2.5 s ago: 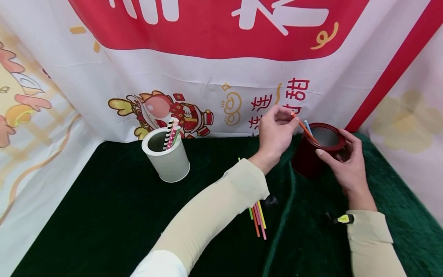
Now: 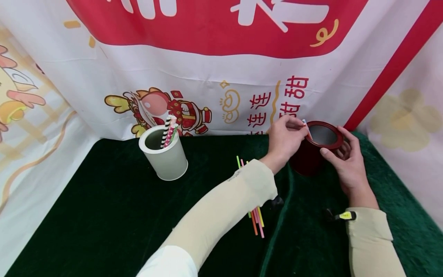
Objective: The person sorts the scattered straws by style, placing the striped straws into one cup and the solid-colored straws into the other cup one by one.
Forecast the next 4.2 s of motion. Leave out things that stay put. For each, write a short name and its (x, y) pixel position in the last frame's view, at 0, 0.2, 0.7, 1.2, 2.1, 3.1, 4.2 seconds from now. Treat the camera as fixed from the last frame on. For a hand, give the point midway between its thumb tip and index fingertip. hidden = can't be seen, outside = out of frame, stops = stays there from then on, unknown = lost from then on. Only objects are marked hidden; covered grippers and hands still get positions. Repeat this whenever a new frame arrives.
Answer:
green straw: (239, 163) (239, 163) (239, 163) (239, 163) (239, 163) (242, 187) (239, 181)
left hand: (302, 126) (299, 126) (281, 131) (246, 147) (233, 160) (235, 161) (229, 153)

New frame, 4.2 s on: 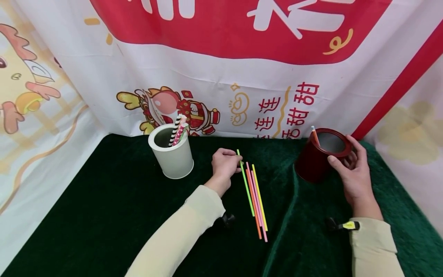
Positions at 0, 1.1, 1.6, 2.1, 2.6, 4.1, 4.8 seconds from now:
green straw: (246, 183) (250, 175) (262, 168) (276, 157) (285, 138) (311, 126) (315, 132)
left hand: (235, 155) (243, 143) (251, 138) (262, 128) (266, 113) (300, 110) (306, 120)

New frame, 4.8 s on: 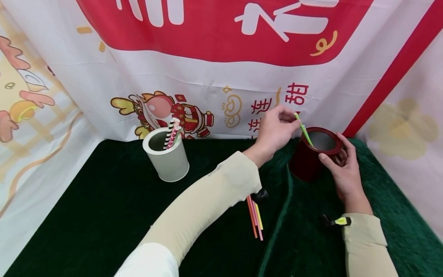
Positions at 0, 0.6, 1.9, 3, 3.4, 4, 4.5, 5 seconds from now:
orange straw: (252, 215) (252, 215) (252, 215) (252, 215) (252, 215) (252, 215) (246, 203) (246, 201)
left hand: (295, 119) (299, 127) (300, 135) (252, 155) (243, 161) (240, 170) stops

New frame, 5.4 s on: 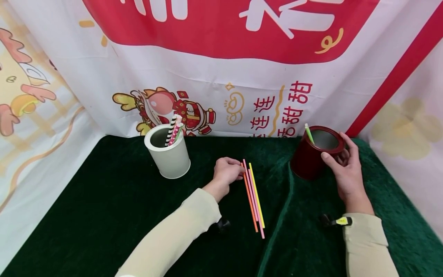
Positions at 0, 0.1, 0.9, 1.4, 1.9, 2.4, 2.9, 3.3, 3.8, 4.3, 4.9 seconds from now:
orange straw: (249, 198) (249, 198) (244, 184) (253, 169) (263, 155) (269, 140) (279, 131) (284, 127) (293, 120) (305, 126) (307, 133)
left hand: (239, 166) (239, 166) (236, 151) (237, 138) (242, 126) (245, 116) (256, 109) (262, 106) (273, 105) (290, 112) (299, 123)

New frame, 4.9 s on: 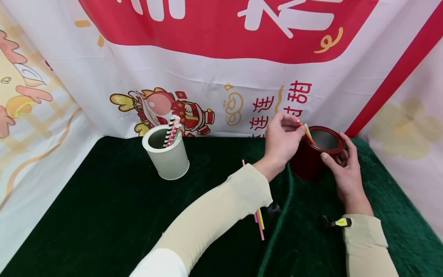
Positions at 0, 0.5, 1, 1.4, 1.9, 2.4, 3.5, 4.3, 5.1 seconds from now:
pink straw: (256, 218) (256, 218) (256, 218) (256, 218) (256, 218) (256, 218) (256, 218) (256, 218) (251, 191)
left hand: (299, 123) (303, 129) (303, 132) (293, 133) (268, 144) (247, 158) (240, 167) (241, 166) (244, 170)

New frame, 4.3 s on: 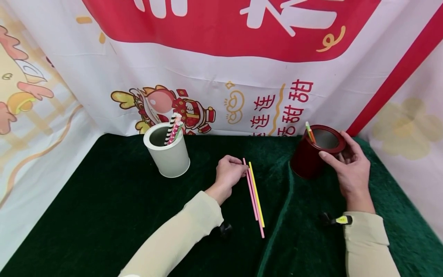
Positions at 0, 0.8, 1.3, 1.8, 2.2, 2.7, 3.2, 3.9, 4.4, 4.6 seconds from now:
pink straw: (251, 189) (251, 189) (246, 189) (244, 189) (245, 187) (244, 183) (247, 178) (255, 156) (273, 138) (279, 134)
left hand: (241, 164) (245, 169) (247, 171) (247, 170) (243, 164) (238, 158) (237, 151) (241, 134) (254, 120) (259, 116)

